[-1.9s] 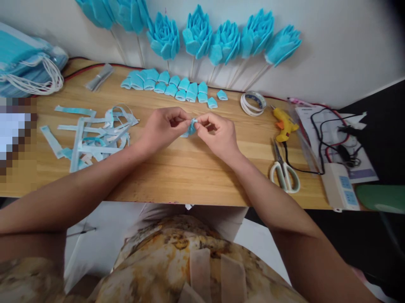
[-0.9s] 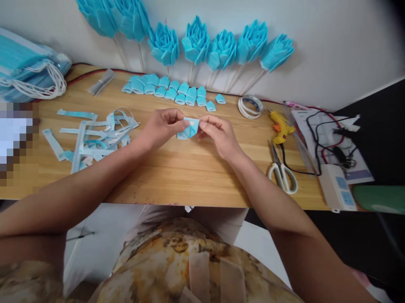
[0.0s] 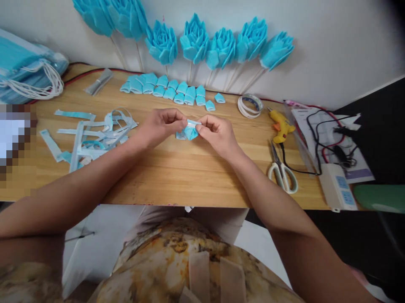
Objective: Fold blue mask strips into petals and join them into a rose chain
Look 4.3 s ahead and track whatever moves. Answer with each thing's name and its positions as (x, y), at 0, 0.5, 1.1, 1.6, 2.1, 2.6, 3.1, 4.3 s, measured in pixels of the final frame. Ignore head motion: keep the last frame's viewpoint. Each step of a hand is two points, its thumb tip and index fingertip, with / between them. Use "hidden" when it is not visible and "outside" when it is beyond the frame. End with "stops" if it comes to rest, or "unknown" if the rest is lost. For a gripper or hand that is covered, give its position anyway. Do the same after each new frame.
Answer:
right hand: (194, 127)/(197, 131) (198, 121)/(198, 128) (192, 128)/(193, 132) (194, 127)/(189, 131) (194, 127)/(188, 126) (194, 123)/(194, 111) (193, 127)/(191, 112) (190, 126)/(190, 113)

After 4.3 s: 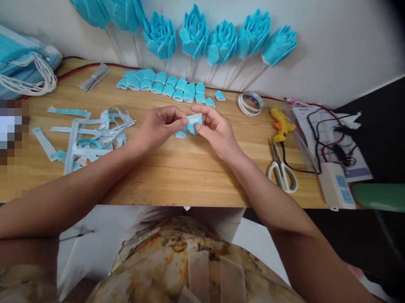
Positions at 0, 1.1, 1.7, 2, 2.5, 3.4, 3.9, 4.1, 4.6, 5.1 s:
white tape backing strip: (194, 118) (191, 118) (190, 119) (192, 116) (191, 117) (190, 122) (190, 122) (189, 122) (168, 93) (105, 114)
left hand: (190, 122)/(184, 127) (187, 121)/(182, 124) (185, 118)/(182, 123) (187, 115)/(182, 119) (188, 123)/(187, 128) (187, 123)/(185, 129) (187, 123)/(184, 129) (188, 123)/(184, 128) (169, 87)/(163, 96) (107, 117)/(97, 124)
right hand: (190, 124)/(189, 111) (196, 119)/(193, 119) (194, 122)/(195, 127) (196, 120)/(197, 124) (193, 123)/(193, 127) (193, 125)/(190, 130) (193, 125)/(190, 130) (193, 126)/(190, 130) (200, 116)/(200, 120) (198, 117)/(199, 120)

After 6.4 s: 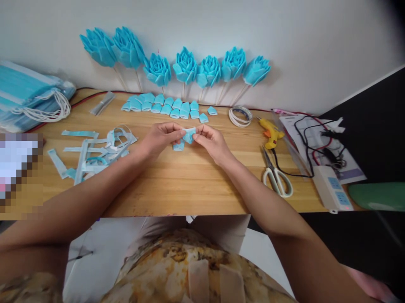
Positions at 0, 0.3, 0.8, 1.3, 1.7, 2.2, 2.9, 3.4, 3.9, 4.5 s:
left hand: (188, 133)/(183, 137) (186, 127)/(186, 133) (186, 136)/(182, 139) (185, 130)/(181, 135) (183, 128)/(185, 135) (190, 137)/(184, 142) (185, 133)/(181, 136) (182, 126)/(181, 136) (176, 135)/(174, 138) (180, 140)/(178, 143)
right hand: (191, 136)/(195, 137) (195, 133)/(197, 135) (189, 139)/(188, 139) (196, 129)/(190, 124) (194, 135)/(191, 125) (186, 141)/(184, 132) (191, 133)/(189, 130) (192, 136)/(194, 139) (193, 136)/(196, 139) (191, 137)/(191, 138)

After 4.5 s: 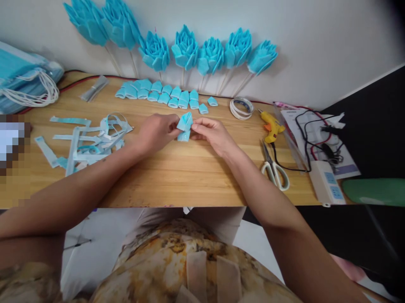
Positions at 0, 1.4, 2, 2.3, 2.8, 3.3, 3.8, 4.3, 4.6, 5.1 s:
folded blue mask petal: (185, 122) (187, 121) (188, 120) (187, 120) (189, 122) (193, 127) (192, 126) (193, 131) (166, 142) (166, 142)
folded blue mask petal: (184, 135) (179, 121) (180, 117) (179, 118) (181, 122) (185, 125) (185, 122) (186, 127) (172, 144) (172, 144)
left hand: (179, 130)/(176, 133) (178, 121)/(180, 124) (187, 122)/(185, 116) (185, 127)/(184, 113) (188, 133)/(190, 114) (186, 132)/(180, 136) (187, 130)/(179, 134) (182, 125)/(185, 117) (175, 117)/(178, 109) (176, 136)/(174, 138)
right hand: (189, 126)/(190, 128) (193, 126)/(194, 129) (192, 124)/(194, 128) (192, 125)/(193, 129) (187, 127)/(189, 126) (191, 126)/(196, 129) (196, 120)/(197, 126) (194, 127)/(196, 131) (186, 131)/(182, 128) (199, 122)/(192, 119)

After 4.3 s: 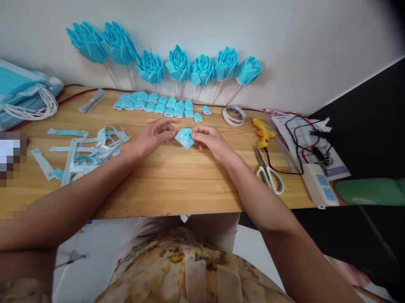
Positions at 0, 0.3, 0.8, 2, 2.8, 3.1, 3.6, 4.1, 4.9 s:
folded blue mask petal: (187, 140) (162, 152) stops
folded blue mask petal: (181, 136) (168, 152) (168, 152) hidden hidden hidden hidden hidden hidden
folded blue mask petal: (197, 117) (197, 117) (197, 117) (187, 119) (182, 135) (182, 137) (183, 140) (179, 132) (179, 135)
left hand: (177, 134)/(180, 126) (171, 126)/(174, 119) (173, 145)/(170, 146) (179, 125)/(177, 134) (184, 135)/(176, 143) (182, 143)/(174, 148) (185, 144)/(179, 149) (182, 136)/(176, 143) (187, 137)/(177, 144)
right hand: (188, 135)/(191, 139) (181, 139)/(177, 137) (194, 130)/(188, 127) (191, 121)/(189, 110) (185, 135)/(182, 125) (185, 133)/(181, 125) (185, 132)/(184, 123) (188, 133)/(185, 134) (186, 134)/(183, 138)

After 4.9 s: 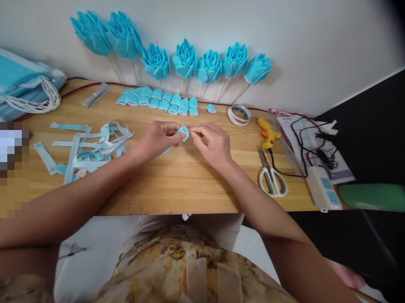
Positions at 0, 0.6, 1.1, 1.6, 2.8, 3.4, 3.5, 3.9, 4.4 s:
right hand: (192, 132)/(188, 137) (193, 133)/(188, 138) (189, 133)/(189, 117) (191, 133)/(186, 120) (191, 133)/(188, 135) stops

